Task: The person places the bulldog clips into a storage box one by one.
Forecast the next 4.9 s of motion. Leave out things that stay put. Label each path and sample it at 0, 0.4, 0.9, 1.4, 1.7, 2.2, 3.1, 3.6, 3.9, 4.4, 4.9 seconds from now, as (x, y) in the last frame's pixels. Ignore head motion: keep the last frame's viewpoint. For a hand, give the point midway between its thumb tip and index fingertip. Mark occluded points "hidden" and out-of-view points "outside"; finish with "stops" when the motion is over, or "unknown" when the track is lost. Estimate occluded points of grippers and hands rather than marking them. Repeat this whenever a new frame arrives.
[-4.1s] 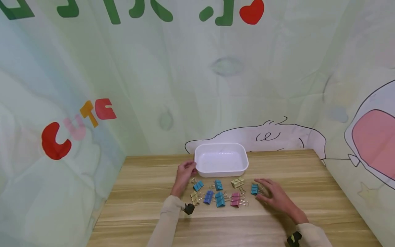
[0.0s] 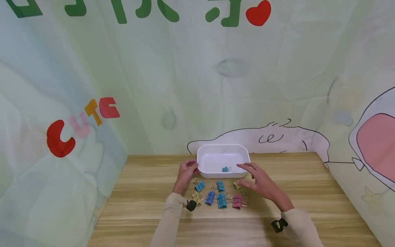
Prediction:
pink bulldog clip: (237, 201) (237, 201) (237, 201) (237, 202) (237, 202) (238, 201) (243, 203) (246, 195) (246, 185) (243, 165) (234, 145)
right hand: (229, 173) (230, 186) (229, 199) (229, 201) (229, 202) (232, 200) (236, 204) (238, 195) (238, 186) (234, 167) (226, 148)

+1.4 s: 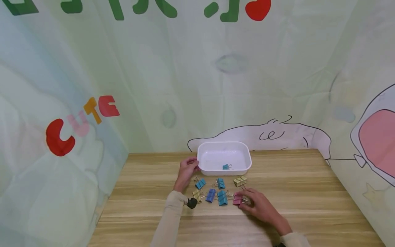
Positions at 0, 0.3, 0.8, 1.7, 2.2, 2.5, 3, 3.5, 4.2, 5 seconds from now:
pink bulldog clip: (237, 200) (237, 199) (239, 198) (244, 200) (246, 193) (247, 183) (243, 162) (235, 143) (220, 146) (207, 166)
right hand: (229, 199) (229, 199) (232, 198) (236, 202) (238, 193) (238, 184) (234, 165) (226, 146) (212, 147) (210, 149)

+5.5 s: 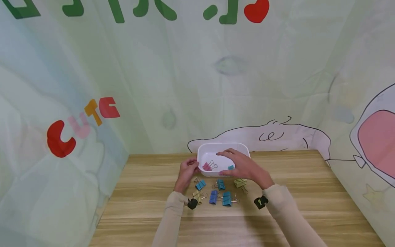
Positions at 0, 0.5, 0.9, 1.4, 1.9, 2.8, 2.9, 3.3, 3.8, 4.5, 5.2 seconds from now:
large teal bulldog clip: (226, 199) (226, 199) (226, 199) (226, 199) (227, 200) (232, 200) (232, 199) (236, 192) (239, 168) (228, 144) (226, 148)
right hand: (211, 163) (211, 184) (215, 195) (219, 200) (220, 200) (223, 200) (225, 199) (228, 192) (230, 169) (219, 146) (216, 143)

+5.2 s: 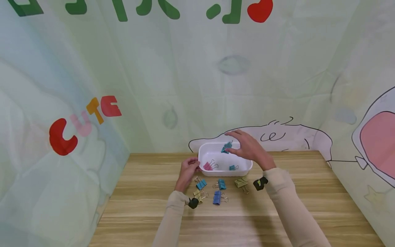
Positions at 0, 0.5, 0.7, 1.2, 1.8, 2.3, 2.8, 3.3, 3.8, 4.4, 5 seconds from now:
large teal bulldog clip: (227, 148) (214, 165) stops
yellow bulldog clip: (241, 183) (241, 183) (241, 183) (241, 183) (241, 183) (241, 183) (239, 182) (240, 183) (243, 184) (245, 171) (239, 147)
right hand: (218, 143) (220, 148) (222, 154) (228, 169) (234, 180) (231, 182) (230, 181) (231, 182) (234, 183) (237, 171) (229, 149)

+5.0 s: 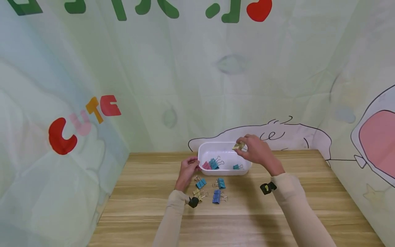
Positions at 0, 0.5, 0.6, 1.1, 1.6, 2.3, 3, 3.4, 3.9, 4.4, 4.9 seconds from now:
yellow bulldog clip: (238, 146) (235, 143) (235, 143) (224, 159) stops
blue bulldog clip: (217, 197) (217, 197) (217, 197) (217, 197) (217, 197) (217, 197) (217, 197) (217, 198) (219, 202) (225, 204) (233, 185)
right hand: (228, 148) (225, 144) (224, 145) (222, 147) (216, 162) (210, 191) (208, 197) (208, 198) (210, 201) (216, 202) (224, 185)

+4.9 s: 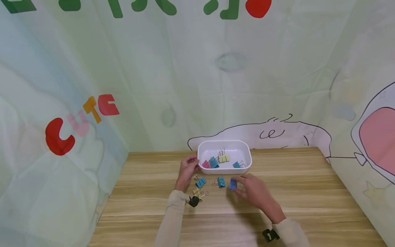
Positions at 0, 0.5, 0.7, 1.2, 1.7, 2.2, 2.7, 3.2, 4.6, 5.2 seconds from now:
blue bulldog clip: (233, 184) (236, 157) (235, 150) (233, 149) (226, 160) stops
small teal bulldog clip: (221, 182) (221, 182) (221, 182) (221, 182) (221, 182) (221, 182) (221, 182) (221, 182) (223, 190) (229, 182)
right hand: (224, 184) (228, 158) (227, 152) (225, 150) (223, 149) (216, 163) (210, 179) (210, 182) (212, 190) (218, 183)

